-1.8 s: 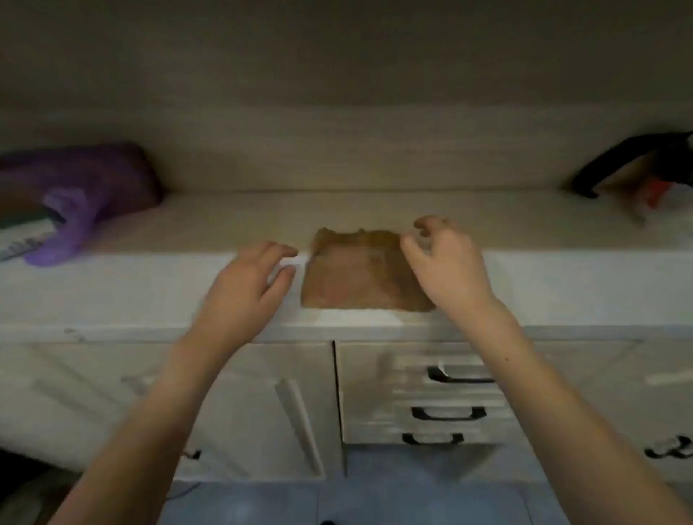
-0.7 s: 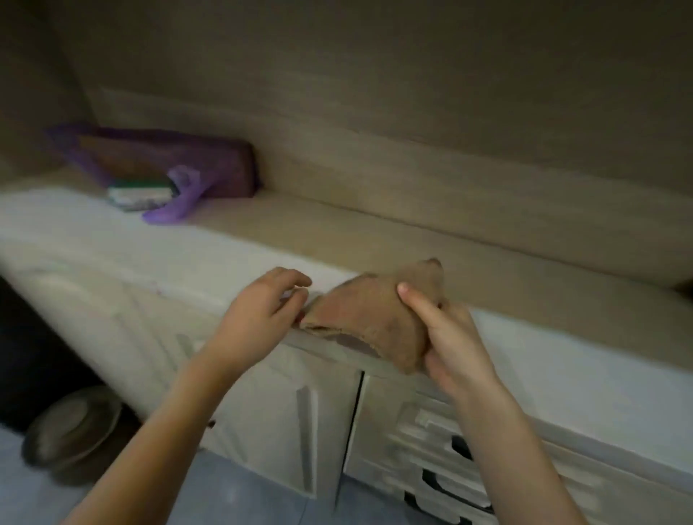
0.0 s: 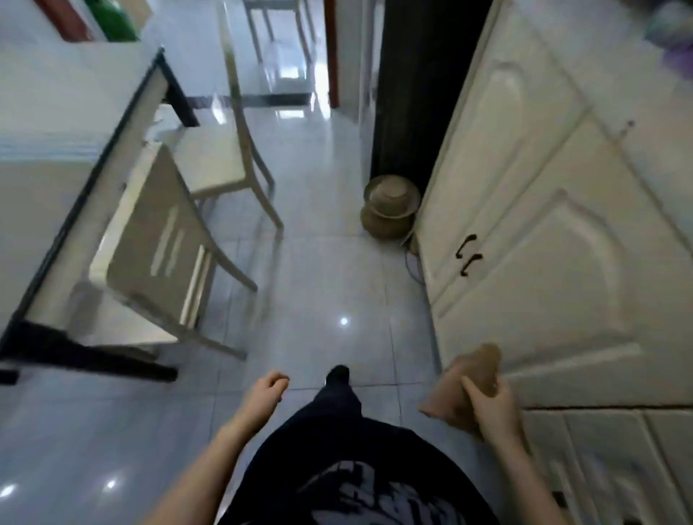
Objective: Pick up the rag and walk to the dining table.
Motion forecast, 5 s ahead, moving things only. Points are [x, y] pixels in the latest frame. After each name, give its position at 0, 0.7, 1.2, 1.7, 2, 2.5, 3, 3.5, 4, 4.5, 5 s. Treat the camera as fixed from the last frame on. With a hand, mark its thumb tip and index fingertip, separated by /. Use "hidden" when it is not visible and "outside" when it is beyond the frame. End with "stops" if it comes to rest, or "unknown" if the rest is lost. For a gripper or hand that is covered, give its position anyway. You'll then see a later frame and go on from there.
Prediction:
brown rag: [461, 388] [399, 253] [381, 161] [352, 99] [344, 70] [309, 26] [329, 18] outside outside outside outside
left hand: [285, 385]/[292, 391] [239, 277]/[243, 283] [256, 192]/[263, 195] [259, 133]/[264, 135] [267, 101]/[271, 103] [266, 97]/[272, 96] [262, 36]/[267, 38] [231, 15]/[237, 14] [213, 13]/[217, 14] outside outside/[96, 2]
right hand: [456, 378]/[468, 378] [402, 252]/[408, 249] [383, 159]/[388, 160] [355, 98]/[358, 96] [349, 67]/[351, 66] [312, 26]/[312, 24] [331, 16]/[335, 19] outside outside outside outside

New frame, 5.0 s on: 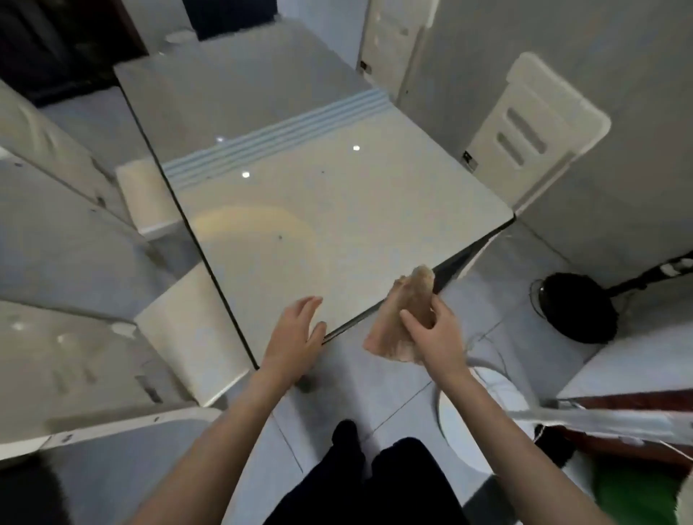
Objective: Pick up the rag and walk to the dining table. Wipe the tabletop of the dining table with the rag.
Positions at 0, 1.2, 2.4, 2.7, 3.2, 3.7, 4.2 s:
brown rag: [400, 319] [323, 261] [335, 299] [279, 265] [214, 190] [320, 294] [339, 287]
left hand: [322, 322]/[319, 301] [267, 291]/[258, 277] [261, 293]/[254, 275] [238, 305]/[221, 293] [244, 303]/[232, 286] [249, 304]/[235, 289] [286, 264]/[272, 250]
right hand: [402, 310]/[411, 299] [309, 285]/[294, 264] [318, 324]/[306, 302] [258, 288]/[247, 267] [189, 201]/[187, 185] [299, 317]/[288, 293] [315, 305]/[306, 277]

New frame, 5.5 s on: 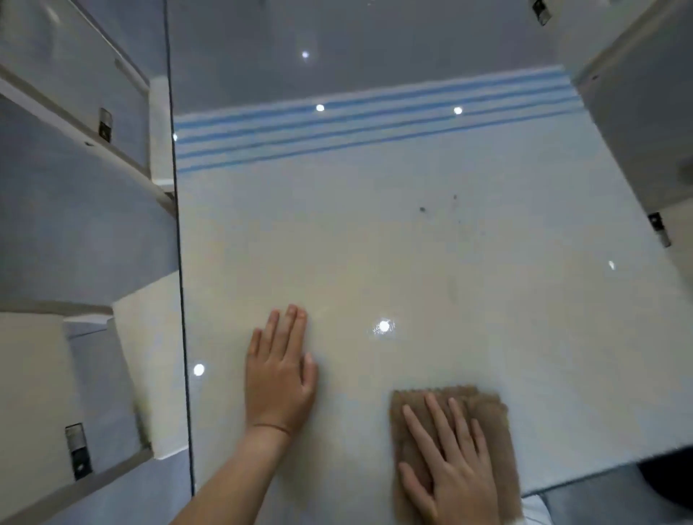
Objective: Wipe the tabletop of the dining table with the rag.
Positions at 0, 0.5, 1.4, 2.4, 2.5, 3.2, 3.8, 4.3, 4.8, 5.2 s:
brown rag: [455, 455] [410, 170] [475, 336] [533, 392] [534, 394] [531, 394] [514, 142] [619, 423] [553, 169] [632, 257]
left hand: [306, 356]/[301, 313] [307, 354]/[301, 314] [308, 354]/[299, 315] [308, 357]/[299, 315] [308, 357]/[300, 317] [452, 327]/[447, 291] [449, 326]/[448, 285] [455, 324]/[449, 287] stops
right hand: [405, 464]/[409, 410] [371, 168]/[380, 139] [426, 344]/[430, 299] [483, 388]/[491, 345] [485, 387]/[492, 345] [481, 389]/[490, 344] [480, 135]/[486, 111] [568, 435]/[567, 382] [519, 164]/[525, 139] [592, 253]/[592, 225]

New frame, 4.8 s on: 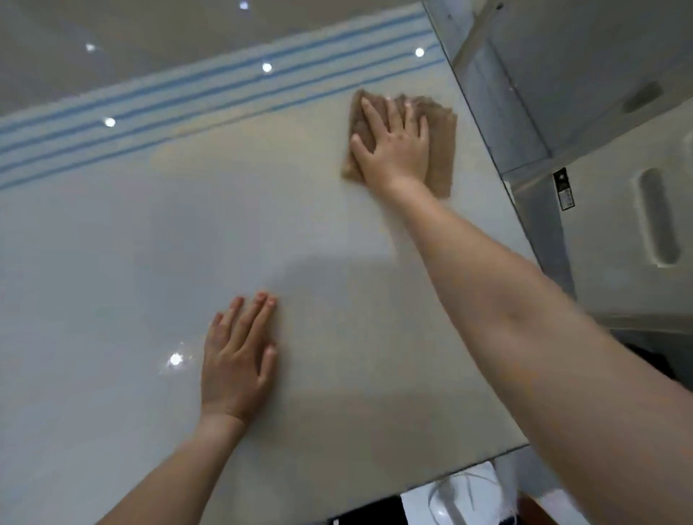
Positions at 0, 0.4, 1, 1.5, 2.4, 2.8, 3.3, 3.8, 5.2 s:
brown rag: [401, 143] [478, 243] [358, 463] [456, 246] [375, 460] [368, 448] outside outside outside
left hand: [269, 346]/[269, 301] [271, 345]/[271, 300] [269, 348]/[269, 302] [269, 347]/[270, 299] [267, 347]/[270, 303] [245, 447]/[260, 396] outside outside outside
right hand: [357, 142]/[367, 108] [432, 244]/[439, 208] [308, 470]/[317, 417] [413, 241]/[426, 203] [338, 459]/[344, 407] [390, 472]/[416, 463] outside outside outside

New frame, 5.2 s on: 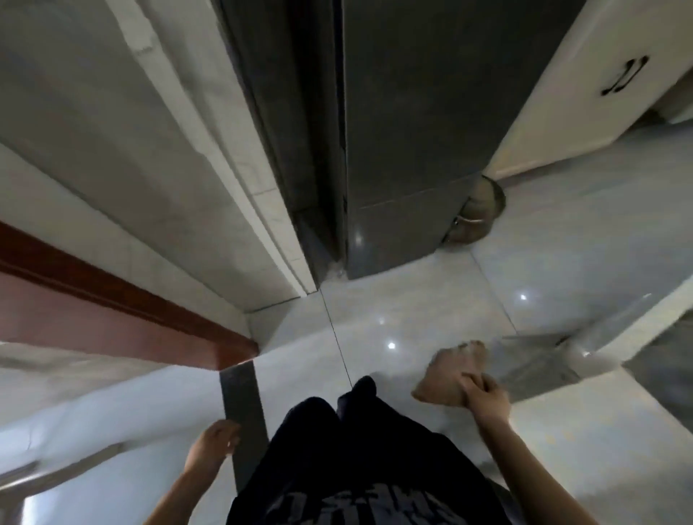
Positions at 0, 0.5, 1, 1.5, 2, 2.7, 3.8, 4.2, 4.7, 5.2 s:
brown rag: [450, 375] [491, 323] [560, 293] [672, 203] outside outside outside outside outside outside
left hand: [230, 431]/[240, 437] [319, 258]/[324, 263] [456, 192]/[458, 198] [507, 154]/[508, 163] [616, 126]/[620, 131] outside outside outside outside outside
right hand: [459, 378]/[462, 385] [495, 327]/[494, 339] [563, 298]/[557, 299] [675, 206]/[669, 214] outside outside outside outside outside outside

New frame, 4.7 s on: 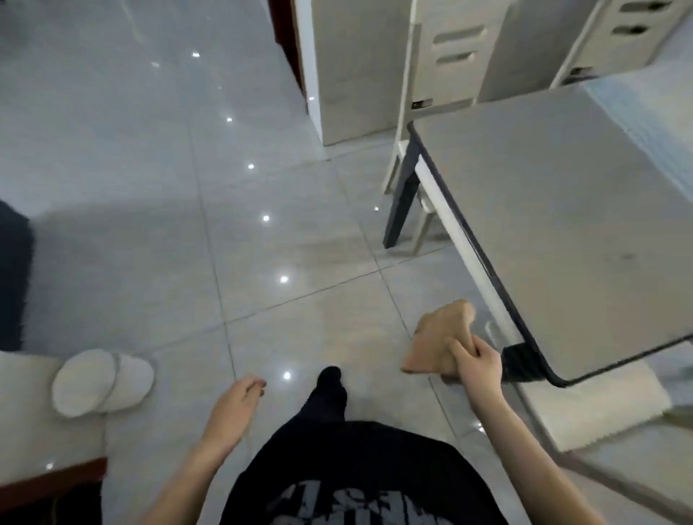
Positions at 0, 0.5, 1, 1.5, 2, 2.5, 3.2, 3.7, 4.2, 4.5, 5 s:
brown rag: [440, 340] [527, 304] [593, 296] [600, 299] outside [573, 317] [679, 217] outside [618, 267] [571, 322] outside
left hand: [258, 387]/[269, 389] [413, 239]/[420, 236] [536, 242]/[548, 239] [536, 253]/[554, 254] [535, 253]/[561, 252] [536, 251]/[561, 251] [535, 252]/[560, 251] [533, 254]/[560, 252] [535, 252]/[560, 251] stops
right hand: [448, 343]/[459, 362] [538, 306]/[532, 317] [596, 307]/[593, 312] [574, 286]/[598, 276] outside [535, 303]/[557, 289] [649, 200]/[666, 195] [669, 276]/outside [589, 255]/[609, 244] [536, 305]/[556, 295] [668, 257]/[692, 257]

